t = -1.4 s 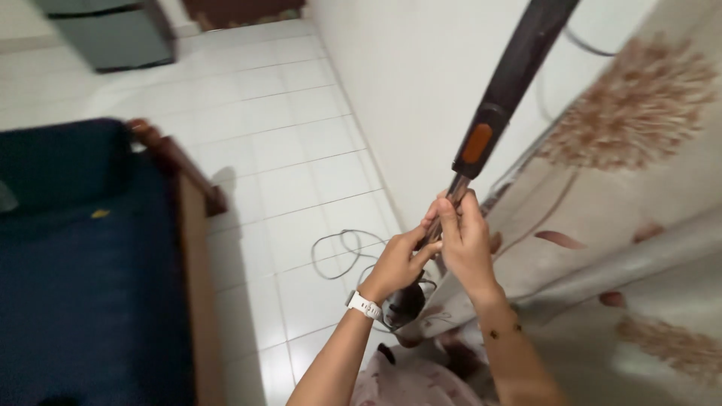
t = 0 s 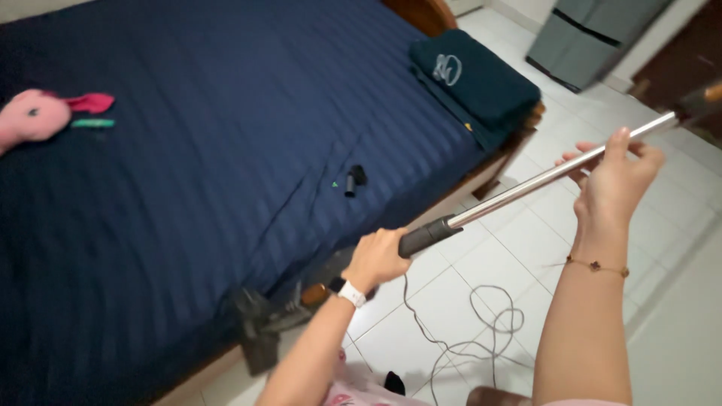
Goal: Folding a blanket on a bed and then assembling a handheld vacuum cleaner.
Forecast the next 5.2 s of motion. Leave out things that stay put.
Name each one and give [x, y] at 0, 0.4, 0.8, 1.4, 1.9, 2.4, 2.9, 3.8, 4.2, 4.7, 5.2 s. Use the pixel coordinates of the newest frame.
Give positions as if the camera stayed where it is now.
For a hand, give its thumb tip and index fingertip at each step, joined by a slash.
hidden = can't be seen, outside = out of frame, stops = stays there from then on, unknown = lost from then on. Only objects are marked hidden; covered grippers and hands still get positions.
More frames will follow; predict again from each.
dark gray handheld vacuum body: [322, 291] [298, 220] [284, 182] [257, 182] [256, 165] [263, 154] [267, 163] [268, 203] [266, 223] [303, 225] [270, 167]
metal vacuum extension pole with black handle: [626, 138] [588, 169] [547, 155] [481, 94] outside outside [444, 7] [369, 129] [386, 138] stops
dark gray vacuum floor nozzle: [255, 330] [194, 240] [197, 188] [186, 199] [207, 199] [222, 186] [219, 195] [186, 236] [173, 249] [194, 247] [133, 171]
left hand: [403, 257]/[409, 241] [384, 212]/[389, 202] [357, 185]/[363, 177] [342, 162]/[338, 147] [329, 118]/[323, 100] [335, 95]/[325, 92] [346, 113]/[331, 107] [344, 171]/[334, 154] [335, 198]/[311, 179] [218, 243]/[235, 245] [153, 166]/[173, 164]
right hand: [625, 130]/[617, 139] [483, 176]/[485, 148] [393, 180]/[388, 166] [348, 161]/[359, 147] [360, 95]/[358, 103] [340, 106]/[329, 106] [365, 72]/[362, 81] [365, 148]/[369, 140] [340, 202]/[338, 202] [366, 203]/[359, 201] [332, 172]/[334, 161]

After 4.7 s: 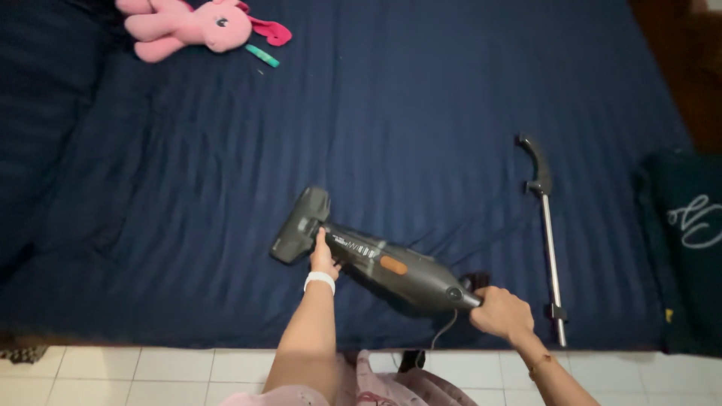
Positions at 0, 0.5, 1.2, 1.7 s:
dark gray handheld vacuum body: [400, 274] [413, 204] [414, 137] [449, 167]
dark gray vacuum floor nozzle: [300, 224] [300, 126] [306, 87] [263, 43]
left hand: [320, 226]/[332, 234] [317, 133]/[333, 137] [322, 79]/[312, 101] [274, 50]/[277, 55]
right hand: [482, 318]/[475, 303] [471, 260]/[480, 244] [490, 177]/[493, 175] [533, 204]/[531, 198]

